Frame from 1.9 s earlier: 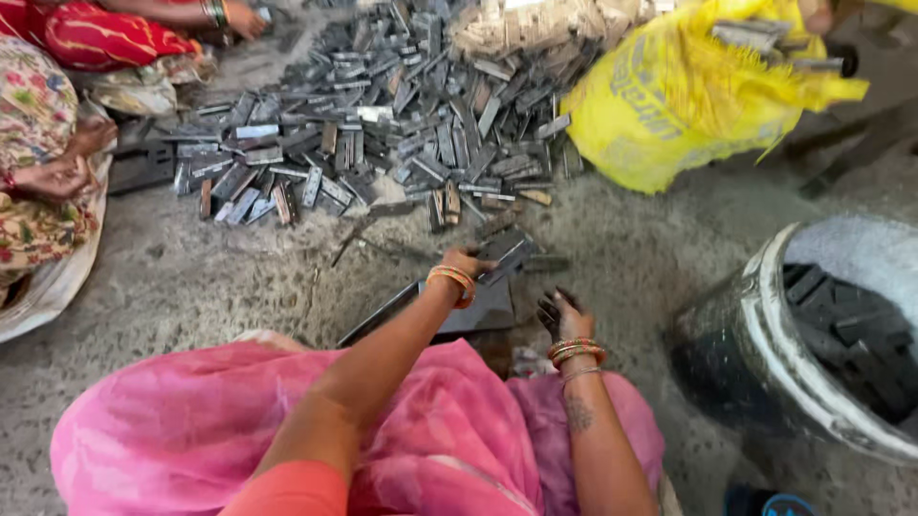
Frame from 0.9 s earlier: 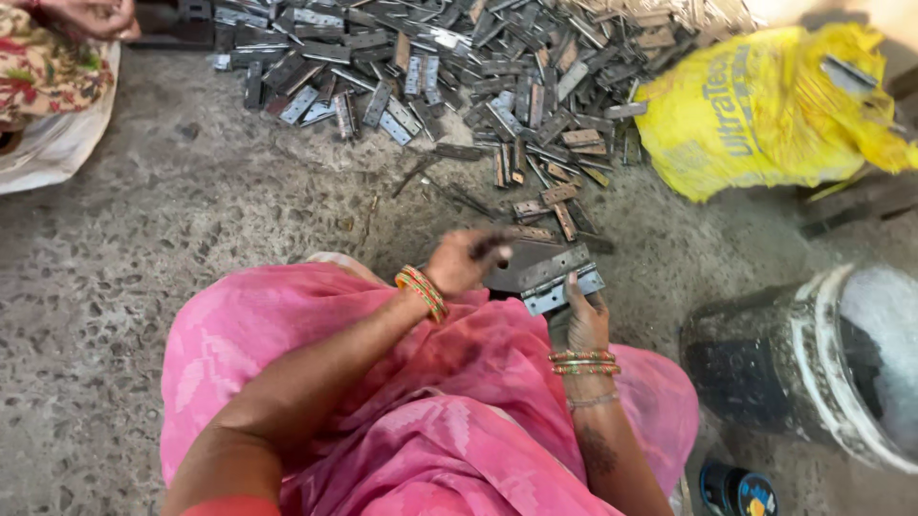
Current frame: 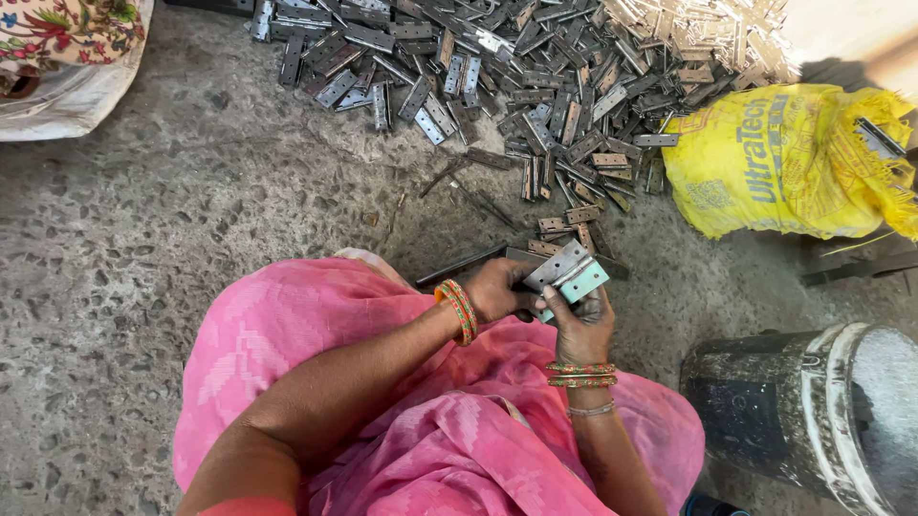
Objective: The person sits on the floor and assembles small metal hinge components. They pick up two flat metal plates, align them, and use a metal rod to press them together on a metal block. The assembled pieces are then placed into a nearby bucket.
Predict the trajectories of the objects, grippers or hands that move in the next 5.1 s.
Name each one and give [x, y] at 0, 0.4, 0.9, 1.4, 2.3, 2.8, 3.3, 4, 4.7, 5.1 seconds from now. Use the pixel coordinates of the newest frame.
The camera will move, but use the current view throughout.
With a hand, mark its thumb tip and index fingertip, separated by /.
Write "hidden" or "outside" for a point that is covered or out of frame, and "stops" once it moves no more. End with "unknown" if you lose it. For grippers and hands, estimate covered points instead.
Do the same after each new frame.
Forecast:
silver steel hinge: [567, 277] [557, 274] [559, 283] [553, 287] [557, 292] [558, 297] [588, 318] [684, 412] [677, 426] [667, 434]
left hand: [541, 304]/[557, 278] [533, 296]/[543, 273] [531, 306]/[543, 285] [528, 299]/[536, 286] [533, 306]/[535, 300] [533, 310]/[534, 305] [530, 306]/[531, 307] [449, 222]/[451, 223] [457, 282]/[456, 277] [463, 231]/[464, 227]
right hand: [549, 290]/[567, 270] [563, 280]/[565, 266] [572, 277]/[575, 267] [558, 282]/[564, 270] [571, 285]/[570, 279] [567, 287]/[565, 280] [599, 314]/[603, 313] [702, 402]/[698, 399] [686, 425]/[679, 416] [678, 429]/[668, 414]

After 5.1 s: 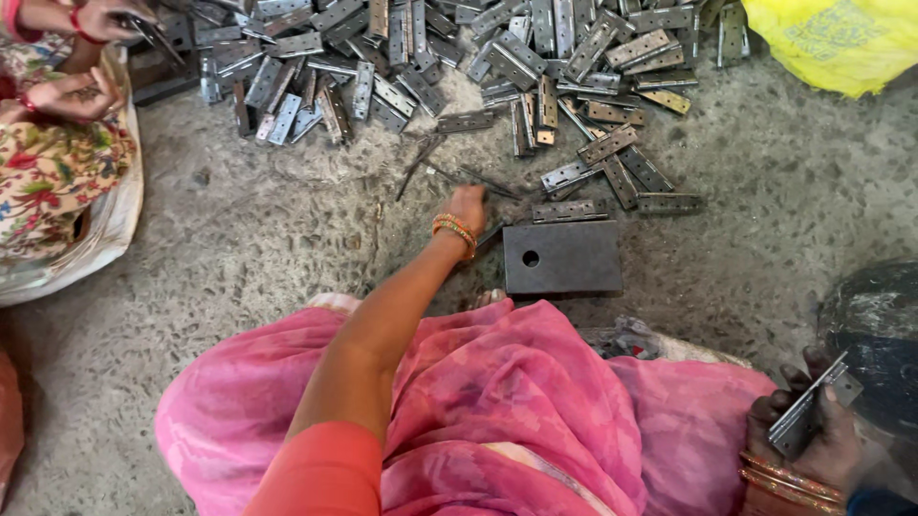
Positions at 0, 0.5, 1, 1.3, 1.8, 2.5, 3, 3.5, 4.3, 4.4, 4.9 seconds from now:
silver steel hinge: [812, 404] [805, 402] [780, 370] [781, 351] [767, 215] [621, 107] [623, 114] [627, 116] [636, 137] [639, 133] [628, 122]
thin hinge pin: [493, 185] [501, 188] [431, 198] [419, 217] [451, 249] [510, 218] [508, 221] [517, 215] [515, 218] [510, 219] [454, 226]
left hand: [484, 200]/[485, 194] [482, 192]/[486, 177] [444, 196]/[440, 190] [436, 200]/[436, 190] [486, 215]/[490, 208] [541, 221]/[555, 211] [539, 221]/[559, 215] [544, 224]/[565, 216] [542, 221]/[562, 219] [539, 220]/[556, 214] [492, 232]/[495, 209]
right hand: [828, 398]/[814, 373] [826, 393]/[810, 367] [812, 355]/[803, 340] [811, 336]/[804, 330] [787, 202]/[785, 198] [642, 96]/[634, 103] [643, 106]/[638, 109] [645, 106]/[642, 112] [623, 121]/[632, 105] [626, 121]/[637, 108] [609, 122]/[637, 101]

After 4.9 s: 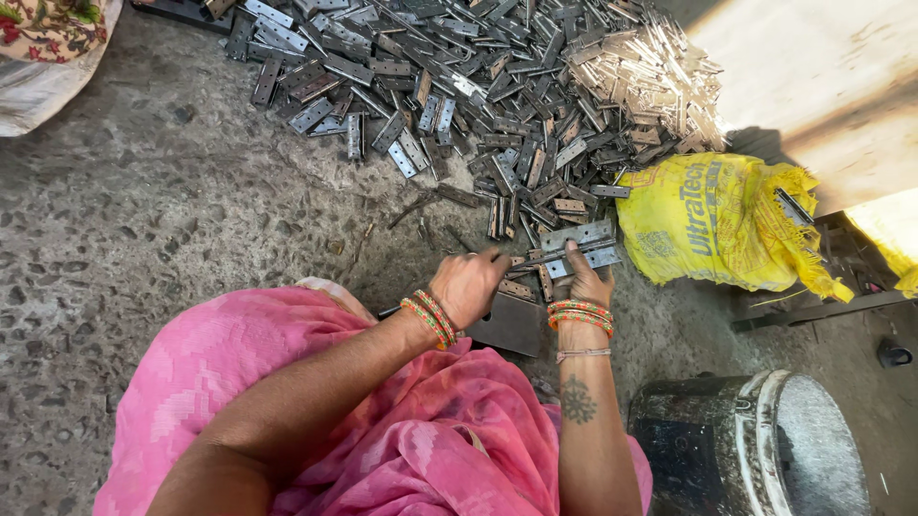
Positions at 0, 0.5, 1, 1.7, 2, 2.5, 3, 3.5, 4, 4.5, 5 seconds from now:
silver steel hinge: [579, 249] [573, 248] [572, 246] [554, 253] [550, 259] [505, 260] [530, 273] [529, 281] [521, 292] [561, 305] [517, 315]
thin hinge pin: [525, 264] [519, 276] [520, 269] [506, 272] hidden hidden hidden hidden hidden [521, 312] hidden
long metal rod: [390, 311] [390, 311] [390, 311] [390, 311] [390, 311] [390, 311] [390, 311] [390, 311] [390, 311] [412, 303] [433, 294]
left hand: [485, 285]/[496, 268] [504, 286]/[511, 290] [484, 292]/[497, 275] [485, 288]/[493, 280] [480, 295]/[496, 282] [463, 288]/[466, 283] [488, 305]/[488, 302] [494, 303]/[491, 307] [488, 308]/[489, 311] [463, 301]/[467, 298] [429, 297]/[424, 288]
right hand: [571, 244]/[586, 240] [569, 246]/[578, 240] [564, 246]/[577, 236] [553, 254]/[555, 246] [551, 262]/[550, 259] [498, 264]/[500, 256] [523, 278]/[522, 273] [537, 270]/[528, 278] [528, 281]/[522, 283] [560, 294]/[562, 293] [514, 308]/[521, 304]

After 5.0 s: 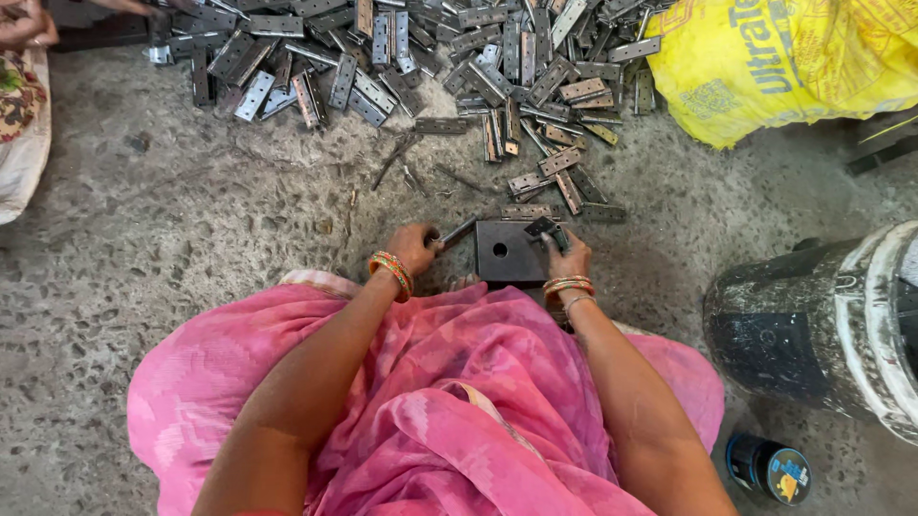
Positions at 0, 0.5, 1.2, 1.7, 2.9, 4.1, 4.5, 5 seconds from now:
silver steel hinge: [546, 234] [542, 234] [513, 238] [512, 250] [599, 236] stops
long metal rod: [452, 236] [454, 235] [458, 240] hidden hidden [564, 241] stops
brownish folded hinge: [526, 211] [526, 211] [526, 211] [526, 211] [499, 222] [497, 258] [546, 195] [501, 245]
left hand: [446, 241]/[440, 232] [446, 244]/[439, 233] [478, 229]/[482, 230] [465, 242]/[472, 252] [484, 219]/[479, 208] [477, 260]/[488, 248] [517, 212]/[531, 196] [467, 268]/[489, 234]
right hand: [541, 227]/[550, 220] [542, 226]/[552, 219] [518, 229]/[514, 226] [529, 236]/[525, 236] [598, 223]/[602, 219] [591, 225]/[592, 222] stops

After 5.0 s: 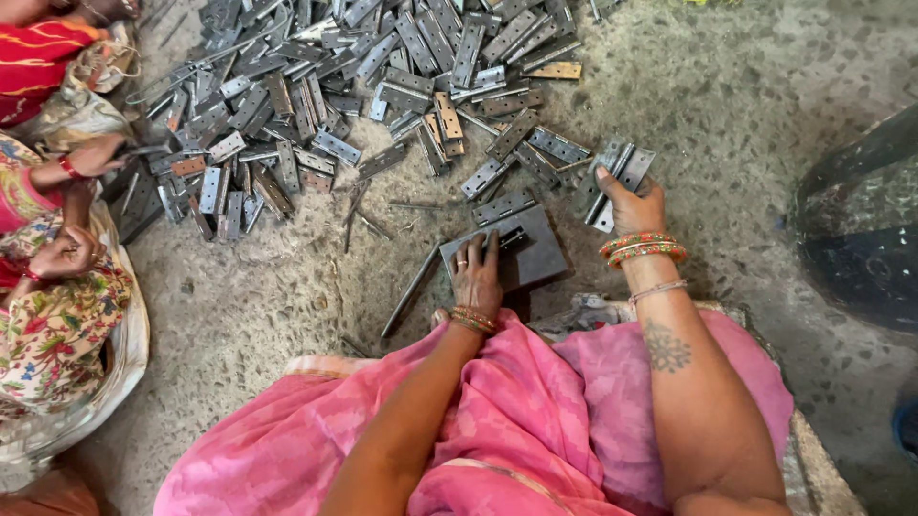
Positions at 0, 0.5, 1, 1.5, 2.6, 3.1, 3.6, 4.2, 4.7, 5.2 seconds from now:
silver steel hinge: [617, 183] [615, 182] [617, 182] [616, 183] [720, 172] [714, 172] [694, 170] [666, 198] [688, 192] [681, 191]
brownish folded hinge: [508, 238] [508, 240] [483, 200] [509, 244] [531, 212] [547, 220] [524, 209] hidden hidden hidden
left hand: [488, 273]/[494, 231] [483, 259]/[490, 242] [459, 226]/[465, 214] [495, 250]/[495, 233] [517, 200]/[519, 199] [537, 210]/[533, 196] [515, 205]/[509, 205] [569, 158]/[556, 159] [478, 308]/[504, 317] [447, 338]/[484, 361]
right hand: [603, 173]/[606, 168] [602, 172]/[604, 167] [605, 171]/[609, 165] [603, 171]/[609, 164] [731, 153]/[744, 146] [719, 155]/[728, 148] [696, 150]/[707, 145] [709, 157]/[668, 155] [727, 143]/[693, 149] [725, 147]/[688, 155]

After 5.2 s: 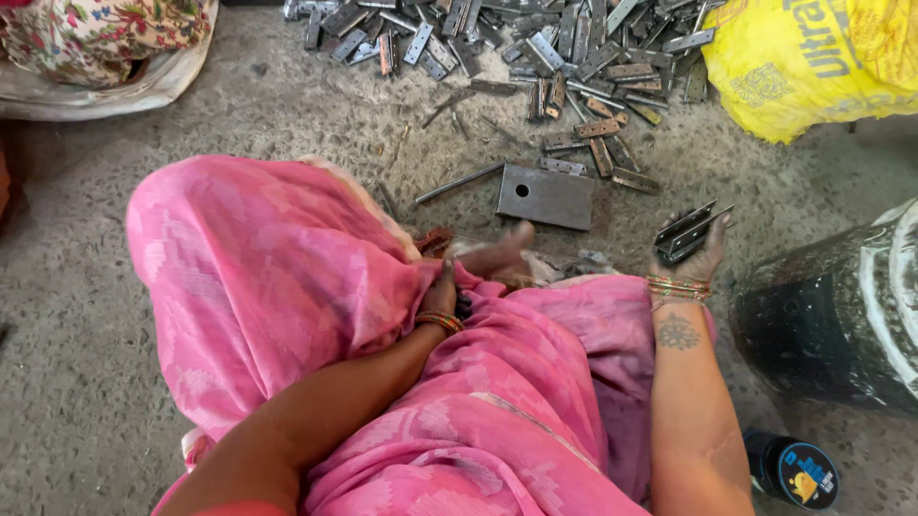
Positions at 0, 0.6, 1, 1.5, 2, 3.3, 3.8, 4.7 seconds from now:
silver steel hinge: [688, 232] [664, 227] [646, 238] [620, 234] [656, 255] [680, 251] [675, 250] [667, 243]
dark folded hinge: [635, 181] [635, 181] [635, 181] [635, 181] [635, 181] [607, 208] [613, 164] [564, 204]
left hand: [447, 254]/[463, 290] [458, 219]/[470, 246] [594, 224]/[586, 225] [602, 223]/[597, 218] [610, 200]/[607, 194] [594, 217]/[596, 208] [598, 181]/[604, 166] [542, 210]/[548, 201]
right hand: [735, 213]/[706, 210] [703, 197]/[679, 201] [669, 211]/[654, 216] [677, 222]/[635, 212] [694, 233]/[673, 229] [690, 240]/[693, 239] [684, 239]/[687, 236] [672, 231]/[675, 230]

